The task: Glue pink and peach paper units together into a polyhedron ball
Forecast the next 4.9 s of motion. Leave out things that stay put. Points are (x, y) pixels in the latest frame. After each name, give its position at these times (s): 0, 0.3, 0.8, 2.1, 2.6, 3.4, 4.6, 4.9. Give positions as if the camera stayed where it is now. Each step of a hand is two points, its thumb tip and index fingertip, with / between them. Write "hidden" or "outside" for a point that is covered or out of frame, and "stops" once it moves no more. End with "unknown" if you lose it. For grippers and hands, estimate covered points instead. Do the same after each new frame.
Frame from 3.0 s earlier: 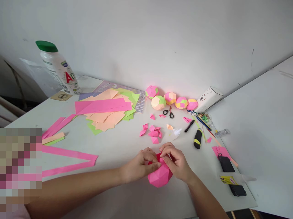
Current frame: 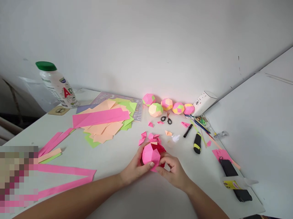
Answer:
unfinished pink paper polyhedron ball: (153, 156) (154, 157) (155, 158) (153, 167) (153, 168) (154, 171) (151, 158) (152, 157)
folded pink paper unit: (154, 147) (154, 147) (154, 147) (154, 147) (154, 147) (154, 147) (172, 146) (166, 157)
left hand: (154, 162)/(151, 139) (154, 164)/(151, 141) (156, 172)/(154, 143) (148, 153)/(161, 158) (148, 154)/(162, 156) (147, 161)/(163, 158) (148, 148)/(158, 146) (148, 148)/(157, 145)
right hand: (156, 168)/(158, 170) (158, 166)/(158, 170) (158, 166)/(158, 170) (182, 162)/(173, 161) (156, 152)/(154, 143) (166, 153)/(162, 152) (174, 147)/(173, 151) (168, 155)/(168, 161)

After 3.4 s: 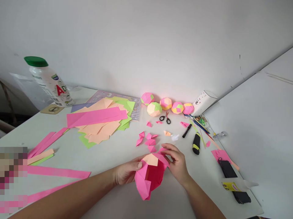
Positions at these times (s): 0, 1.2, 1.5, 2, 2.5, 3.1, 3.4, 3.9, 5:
unfinished pink paper polyhedron ball: (151, 175) (149, 160) (149, 158) (150, 159) (150, 159) (152, 161) (152, 161) stops
folded pink paper unit: (152, 148) (170, 148) (164, 159) (159, 161) (159, 165) (158, 168) stops
left hand: (144, 164)/(161, 160) (145, 150)/(156, 147) (145, 149)/(155, 146) (146, 149)/(155, 146) (148, 151)/(155, 146) (152, 169)/(153, 145) (152, 167)/(153, 146) (152, 170)/(152, 148) (154, 171)/(154, 149)
right hand: (164, 154)/(160, 153) (172, 148)/(171, 152) (166, 157)/(166, 163) (161, 159)/(160, 159) (160, 160)/(160, 164) (159, 162)/(162, 168) (159, 163)/(162, 169) (158, 165)/(162, 171) (154, 172)/(159, 178)

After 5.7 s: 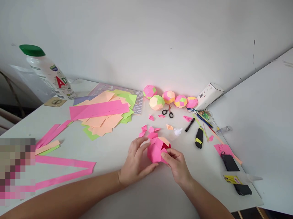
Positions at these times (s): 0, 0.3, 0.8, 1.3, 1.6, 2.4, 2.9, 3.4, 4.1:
folded pink paper unit: (163, 156) (163, 156) (157, 160) (156, 161) (154, 162) (151, 162) stops
small glue bottle with white nozzle: (178, 132) (178, 132) (178, 132) (178, 132) (178, 132) (179, 161) (177, 161) (176, 160) (177, 156)
left hand: (154, 163)/(153, 146) (160, 165)/(160, 171) (156, 156)/(149, 165) (157, 157)/(157, 162) (156, 158)/(159, 159) (154, 158)/(155, 159) (155, 159)/(157, 157) stops
right hand: (162, 153)/(164, 161) (161, 153)/(162, 161) (159, 154)/(159, 159) (164, 162)/(163, 168) (176, 138)/(183, 137) (177, 170)/(179, 154) (173, 167)/(176, 156) (173, 163)/(176, 154) (175, 154)/(176, 151)

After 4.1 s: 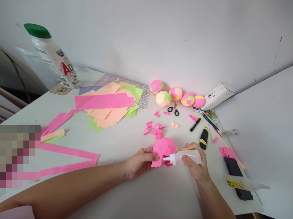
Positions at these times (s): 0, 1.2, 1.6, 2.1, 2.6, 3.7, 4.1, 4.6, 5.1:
small glue bottle with white nozzle: (185, 158) (185, 153) (186, 156) (186, 158) (186, 159) (187, 159) (187, 162) stops
left hand: (161, 158)/(164, 156) (161, 158)/(164, 156) (161, 157)/(161, 158) (161, 158)/(160, 160) stops
right hand: (182, 155)/(184, 152) (183, 148)/(184, 151) (182, 154)/(184, 152) (182, 156)/(183, 153) (181, 159)/(182, 154) (181, 160)/(184, 153) (182, 163)/(185, 156) (182, 165)/(184, 157) (182, 168)/(185, 159)

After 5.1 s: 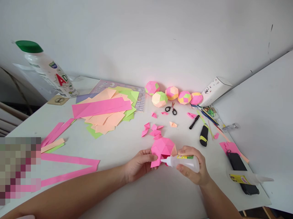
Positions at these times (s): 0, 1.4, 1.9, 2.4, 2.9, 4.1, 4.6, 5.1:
small glue bottle with white nozzle: (184, 162) (184, 161) (191, 152) (186, 158) (184, 164) (189, 132) stops
left hand: (158, 157)/(158, 160) (159, 158)/(158, 161) (158, 157)/(161, 157) (159, 159)/(159, 159) (158, 160)/(161, 157) (158, 160)/(160, 160) (159, 161)/(161, 161) (159, 158)/(164, 157)
right hand: (179, 166)/(181, 157) (179, 163)/(181, 156) (191, 148)/(188, 146) (184, 158)/(184, 152) (180, 164)/(182, 156) (185, 134)/(190, 132) (178, 131)/(177, 127) (175, 127)/(172, 128)

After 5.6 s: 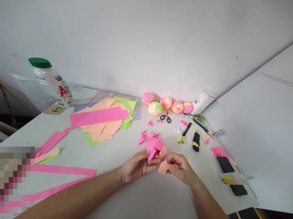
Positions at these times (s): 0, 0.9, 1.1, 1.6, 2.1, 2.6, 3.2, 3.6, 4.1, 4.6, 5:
folded pink paper unit: (152, 155) (152, 158) (153, 158) (152, 158) (152, 157) (152, 158) (152, 158) (152, 158) (152, 160) stops
small glue bottle with white nozzle: (180, 138) (180, 138) (181, 137) (188, 150) (176, 154) (177, 152) (176, 151) (176, 150) (176, 150) (175, 151) (175, 153)
folded peach paper unit: (163, 167) (162, 161) (163, 162) (161, 159) (158, 159) (157, 161) (157, 161) (158, 163) (158, 164) (159, 166) (159, 166)
left hand: (152, 150)/(157, 153) (153, 155)/(157, 154) (153, 154)/(157, 155) (153, 153)/(158, 152) (152, 154)/(157, 152) (152, 154)/(157, 151) (153, 154)/(157, 152) (153, 154)/(157, 152) (153, 155)/(158, 153) stops
right hand: (167, 164)/(169, 168) (176, 141)/(180, 135) (178, 139)/(180, 134) (186, 159)/(188, 146) (176, 158)/(178, 154) (177, 152)/(179, 153) (177, 151)/(179, 153) (177, 150)/(177, 149) (176, 152)/(176, 149) (175, 153)/(174, 150) (175, 155)/(174, 153)

